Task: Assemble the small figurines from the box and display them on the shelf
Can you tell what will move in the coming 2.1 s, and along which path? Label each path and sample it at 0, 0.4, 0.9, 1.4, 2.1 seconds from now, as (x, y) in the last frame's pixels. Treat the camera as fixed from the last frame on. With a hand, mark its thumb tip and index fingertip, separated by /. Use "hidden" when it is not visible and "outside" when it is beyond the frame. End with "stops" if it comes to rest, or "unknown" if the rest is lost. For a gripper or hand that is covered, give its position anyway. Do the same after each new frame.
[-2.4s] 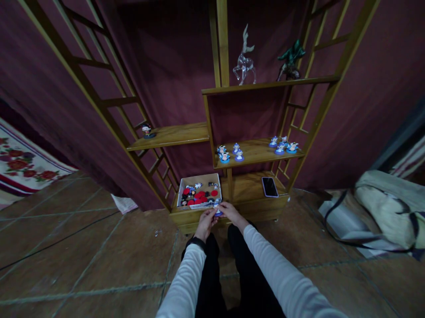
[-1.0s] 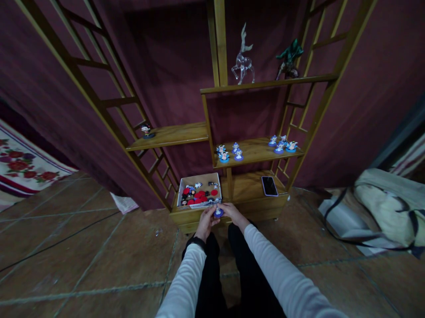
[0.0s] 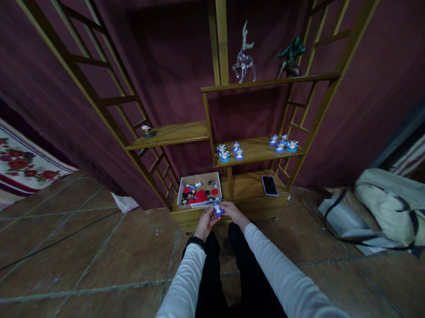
left hand: (213, 206)/(215, 208) (213, 206)/(215, 208) (217, 209)/(217, 210) (218, 211)/(216, 209) (220, 212)/(217, 207)

